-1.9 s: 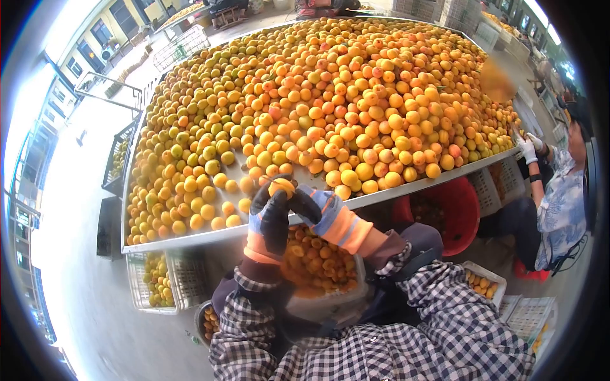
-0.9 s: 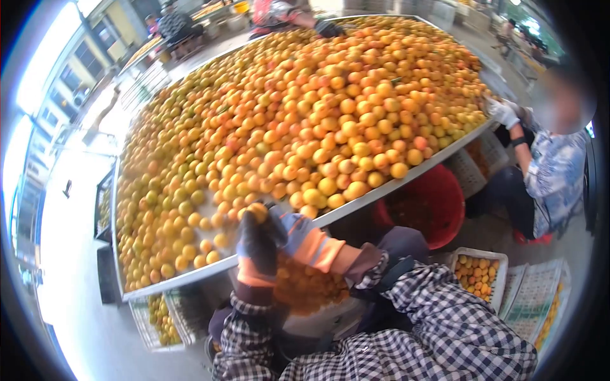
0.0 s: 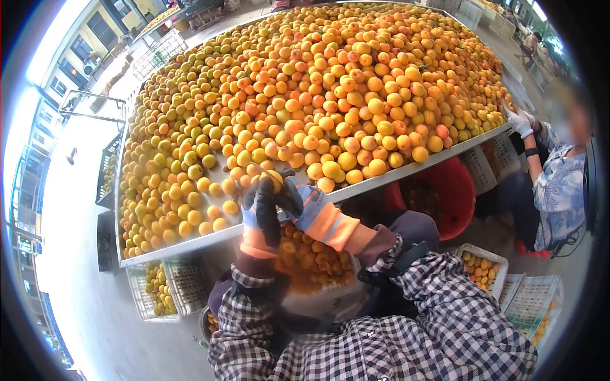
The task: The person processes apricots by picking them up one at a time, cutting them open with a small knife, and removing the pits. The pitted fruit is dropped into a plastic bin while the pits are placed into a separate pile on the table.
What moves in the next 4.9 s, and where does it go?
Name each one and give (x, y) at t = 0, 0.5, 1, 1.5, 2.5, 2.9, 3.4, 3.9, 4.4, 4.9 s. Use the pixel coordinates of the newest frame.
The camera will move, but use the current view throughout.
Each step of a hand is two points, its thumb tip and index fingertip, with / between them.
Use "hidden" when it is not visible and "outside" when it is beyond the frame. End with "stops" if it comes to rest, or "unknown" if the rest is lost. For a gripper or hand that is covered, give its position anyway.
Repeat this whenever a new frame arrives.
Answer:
small curved knife: (276, 179) (273, 175) (262, 179) (282, 170) (320, 118) (332, 126) (322, 112) (305, 122) (271, 178) (275, 184)
yellow-orange apricot: (272, 181) (270, 182) (261, 187) (257, 189) (289, 200) hidden hidden hidden hidden hidden
left hand: (261, 178)/(282, 181) (268, 184)/(273, 175) (265, 186)/(265, 179) (257, 189)/(260, 170) (303, 199)/(297, 186) (299, 195)/(297, 184) (272, 217)/(271, 207) (262, 190)/(251, 177) (264, 190)/(256, 170) (267, 189)/(258, 172)
right hand: (279, 203)/(280, 194) (284, 197)/(279, 164) (274, 206)/(265, 170) (288, 197)/(277, 166) (304, 132)/(292, 131) (320, 127)/(311, 135) (305, 126)/(305, 124) (292, 142)/(291, 138) (280, 195)/(282, 186) (281, 200)/(277, 190)

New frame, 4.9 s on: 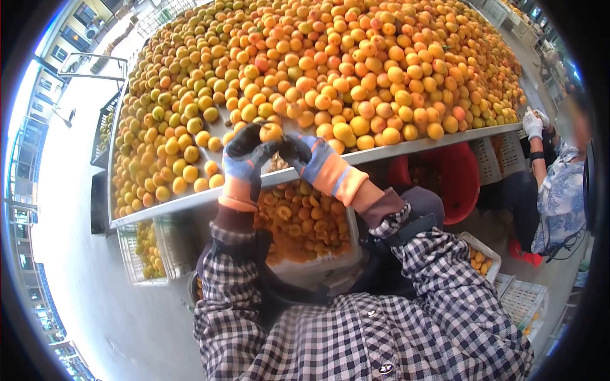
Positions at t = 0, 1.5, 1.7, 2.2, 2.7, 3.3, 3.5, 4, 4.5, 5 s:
small curved knife: (282, 139) (276, 134) (282, 140) (275, 139) (285, 120) (339, 82) (360, 76) (346, 80) (357, 95) (352, 70)
orange apricot: (271, 133) (270, 135) (273, 135) (267, 137) (273, 140) (279, 147) (288, 154) (293, 155) (285, 176) (276, 197)
left hand: (274, 143)/(266, 124) (272, 138)/(273, 126) (258, 131)/(284, 137) (256, 132)/(278, 129) (276, 143)/(271, 125) (294, 155)/(278, 120) (303, 162)/(294, 140) (302, 156)/(301, 136) (304, 143)/(299, 128) (272, 168)/(274, 156)
right hand: (287, 157)/(283, 146) (276, 159)/(279, 148) (275, 156)/(284, 148) (279, 159)/(287, 142) (281, 147)/(286, 124) (311, 104)/(308, 96) (320, 88)/(315, 84) (312, 92)/(309, 87) (339, 86)/(333, 93) (327, 74)/(326, 74)

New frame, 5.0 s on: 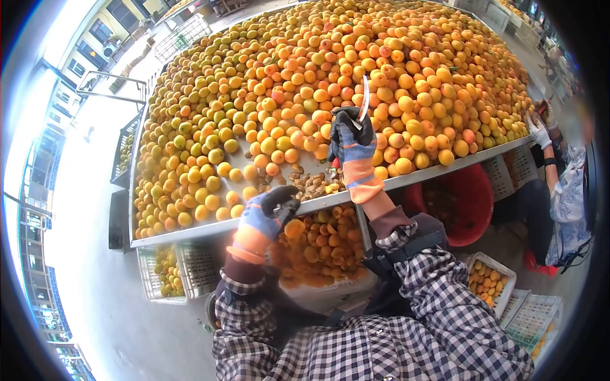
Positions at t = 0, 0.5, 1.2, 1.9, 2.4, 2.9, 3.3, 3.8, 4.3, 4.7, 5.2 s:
small curved knife: (363, 108) (340, 113) (286, 171) (289, 172) (290, 174) (295, 176) (300, 180) hidden hidden hidden (294, 176)
yellow apricot: (251, 172) (259, 171) (273, 169) (279, 170) (283, 172) (284, 172) (290, 175) (290, 171) (287, 168) (291, 167) (292, 174)
left hand: (291, 201)/(292, 190) (255, 172)/(247, 160) (290, 179)/(277, 155) (288, 181)/(277, 157) (292, 183)/(283, 160) (282, 176)/(291, 161) (288, 176)/(302, 164) (278, 169)/(299, 170) (281, 166)/(290, 164) (297, 169)/(292, 157) (296, 180)/(291, 162)
right hand: (340, 113)/(339, 112) (320, 132)/(320, 129) (296, 193)/(296, 182) (295, 194)/(296, 181) (293, 197)/(292, 184) (301, 198)/(299, 182) (301, 198)/(301, 185) (296, 197)/(301, 184) (293, 190)/(300, 173) (297, 188)/(299, 164) (295, 198)/(295, 163)

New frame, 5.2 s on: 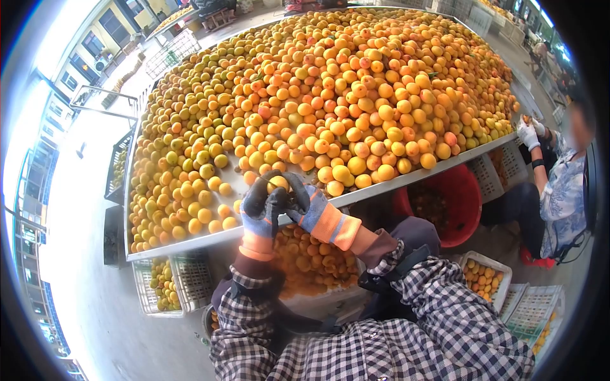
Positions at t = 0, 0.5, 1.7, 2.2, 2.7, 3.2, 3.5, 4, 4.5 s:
small curved knife: (279, 187) (280, 194) (344, 122) (331, 128) (332, 122) (342, 136) (340, 141) (347, 110) (317, 115)
yellow apricot: (277, 185) (279, 193) (293, 201) (294, 204) hidden hidden hidden (287, 188) (291, 191)
left hand: (281, 190)/(276, 174) (283, 200)/(277, 179) (300, 207)/(296, 184) (306, 207)/(298, 187) (301, 203)/(301, 185) (304, 197)/(304, 179) (303, 197)/(305, 175) (297, 192)/(293, 173) (298, 196)/(294, 178)
right hand: (281, 208)/(280, 175) (283, 215)/(282, 180) (312, 138)/(303, 136) (303, 147)/(292, 143) (312, 128)/(305, 133) (327, 134)/(323, 145) (327, 139)/(319, 144) (328, 115)/(316, 119) (298, 129)/(292, 129)

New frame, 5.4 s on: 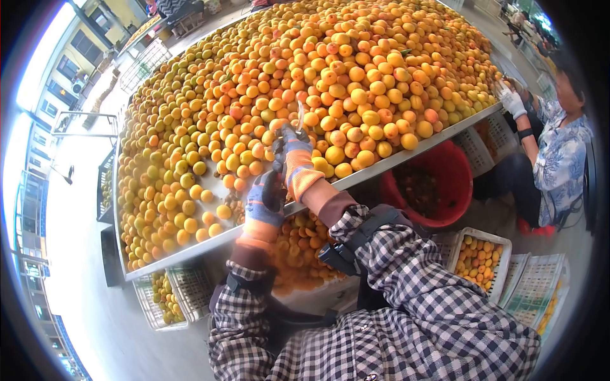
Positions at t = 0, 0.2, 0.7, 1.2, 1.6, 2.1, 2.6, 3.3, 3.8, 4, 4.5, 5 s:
small curved knife: (300, 119) (306, 126) (307, 135) (268, 134) (275, 143) (273, 146) (273, 154) (256, 185) (254, 191) (254, 188) (252, 187) (254, 180)
red-blushed apricot: (239, 185) (239, 185) (239, 185) (239, 185) (239, 185) (239, 185) (242, 185) (247, 185) (244, 190) (244, 187) (242, 183) (253, 186)
left hand: (282, 193)/(279, 173) (281, 190)/(280, 171) (280, 188)/(282, 168) (247, 167)/(249, 161) (251, 183)/(248, 168) (223, 196)/(220, 185) (238, 192)/(235, 179) (248, 189)/(250, 174) (248, 196)/(245, 180) (249, 194)/(245, 176) (230, 189)/(255, 176) (249, 190)/(261, 180)
right hand: (285, 120)/(284, 132) (291, 122)/(289, 132) (293, 130)/(290, 138) (258, 149)/(266, 149) (267, 168)/(271, 160) (270, 170)/(271, 161) (270, 176)/(274, 169) (270, 203)/(268, 188) (267, 208)/(261, 196) (267, 207)/(261, 195) (264, 208)/(258, 195) (264, 203)/(262, 170)

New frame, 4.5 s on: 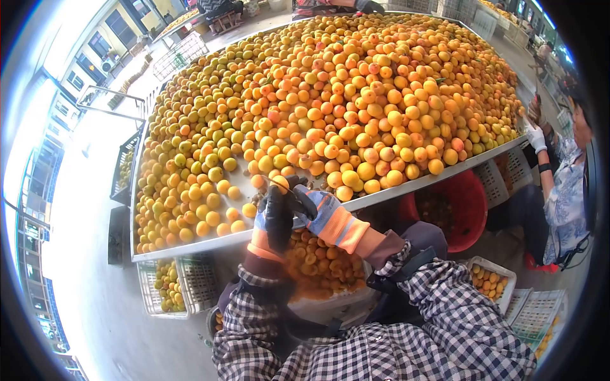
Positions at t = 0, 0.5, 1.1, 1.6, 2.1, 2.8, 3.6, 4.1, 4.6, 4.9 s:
small curved knife: (288, 190) (291, 183) (296, 175) (289, 187) (302, 167) (301, 199) (298, 181) (288, 192) (287, 195) (290, 196)
red-blushed apricot: (279, 185) (290, 189) (298, 188) (293, 191) (302, 183) hidden hidden hidden hidden hidden
reddish-orange apricot: (257, 181) (257, 181) (257, 181) (257, 181) (257, 181) (257, 181) (284, 183) (279, 190) stops
left hand: (268, 188)/(292, 180) (286, 192)/(298, 184) (291, 200)/(297, 190) (296, 207)/(301, 203) (281, 196)/(286, 181) (247, 181)/(248, 171) (289, 197)/(287, 177) (284, 195)/(278, 179) stops
right hand: (297, 211)/(292, 198) (298, 207)/(301, 175) (303, 201)/(296, 174) (298, 202)/(290, 180) (308, 188)/(300, 167) (312, 218)/(305, 204) (305, 199)/(304, 189) (299, 212)/(297, 196) (301, 220)/(296, 202) (296, 214)/(294, 197)

